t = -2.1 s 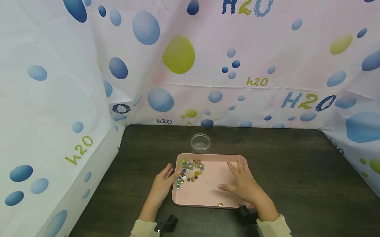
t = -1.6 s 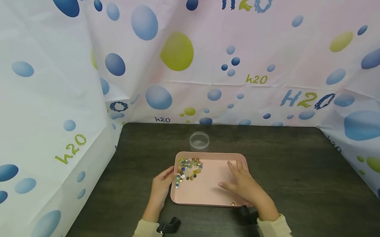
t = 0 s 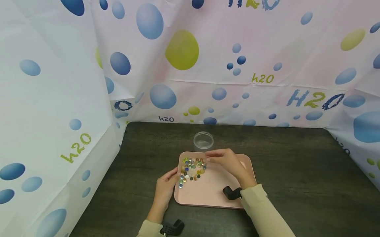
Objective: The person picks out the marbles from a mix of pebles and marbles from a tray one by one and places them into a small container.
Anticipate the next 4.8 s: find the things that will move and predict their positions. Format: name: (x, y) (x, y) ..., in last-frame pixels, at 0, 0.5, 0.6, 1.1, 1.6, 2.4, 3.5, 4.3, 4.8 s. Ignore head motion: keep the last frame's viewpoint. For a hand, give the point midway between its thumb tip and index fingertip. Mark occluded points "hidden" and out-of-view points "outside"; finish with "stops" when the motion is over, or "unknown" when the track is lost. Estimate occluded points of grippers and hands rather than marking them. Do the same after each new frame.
clear glass marble: (204, 166) (204, 166) (204, 166) (203, 165) (204, 166) (205, 157) (208, 137) (204, 139) (204, 138)
right hand: (206, 157) (203, 165) (203, 166) (203, 167) (203, 168) (206, 154) (208, 134) (202, 138) (202, 137)

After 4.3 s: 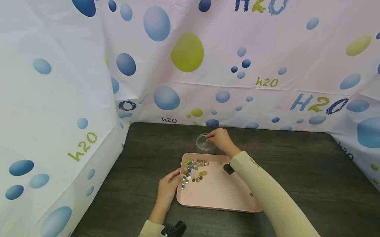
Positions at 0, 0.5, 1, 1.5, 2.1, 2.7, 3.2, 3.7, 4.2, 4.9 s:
clear glass marble: hidden hidden hidden hidden hidden (199, 164) (199, 164) (199, 165) (200, 164) (207, 148)
right hand: (205, 139) (205, 138) (208, 142) (204, 150) (200, 159) (200, 161) (199, 165) (200, 168) (200, 164) (206, 148)

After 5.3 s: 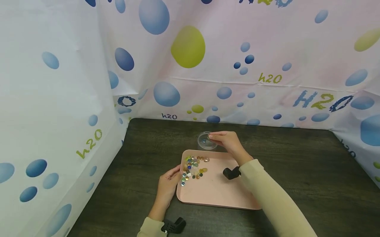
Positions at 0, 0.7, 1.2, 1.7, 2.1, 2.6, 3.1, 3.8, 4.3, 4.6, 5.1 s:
clear glass marble: hidden hidden hidden hidden hidden (193, 164) (193, 164) (193, 165) (197, 158) (199, 147) (206, 139)
right hand: (209, 136) (205, 137) (205, 136) (197, 146) (192, 154) (192, 160) (191, 164) (191, 165) (195, 154) (198, 146) (206, 139)

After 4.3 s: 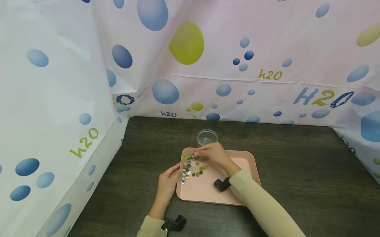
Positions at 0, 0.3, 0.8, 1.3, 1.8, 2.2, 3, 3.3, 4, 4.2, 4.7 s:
clear glass marble: (196, 157) (198, 145) (205, 137) (208, 137) (209, 137) hidden hidden hidden hidden hidden hidden
right hand: (194, 153) (197, 144) (205, 137) (207, 135) (208, 136) (207, 137) (195, 148) (192, 153) (190, 157) (190, 159) (192, 160)

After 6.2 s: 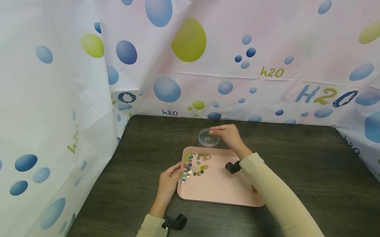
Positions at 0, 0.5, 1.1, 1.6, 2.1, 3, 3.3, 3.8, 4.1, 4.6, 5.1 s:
greenish glass marble: (190, 157) (190, 157) (190, 157) (190, 157) (190, 157) (190, 157) (190, 157) (190, 159) (191, 160) (197, 140) (211, 131)
right hand: (210, 130) (208, 131) (209, 132) (206, 138) (200, 142) (190, 157) (189, 159) (188, 160) (188, 160) (198, 137) (211, 129)

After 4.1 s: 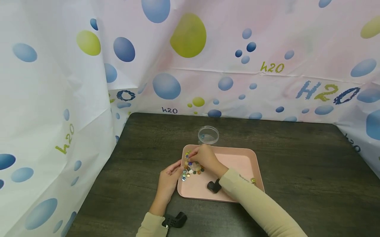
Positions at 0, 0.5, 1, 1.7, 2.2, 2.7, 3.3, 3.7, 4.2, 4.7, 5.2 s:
greenish glass marble: (191, 159) (196, 139) (211, 129) (209, 131) (207, 132) hidden hidden hidden hidden hidden hidden
dark blue marble: (191, 163) (191, 163) (191, 163) (191, 163) (191, 163) (191, 163) (191, 163) (190, 162) (190, 162) (195, 146) (208, 131)
right hand: (188, 159) (197, 136) (211, 127) (209, 130) (206, 130) (191, 146) (189, 156) (188, 161) (188, 161) (195, 144) (209, 130)

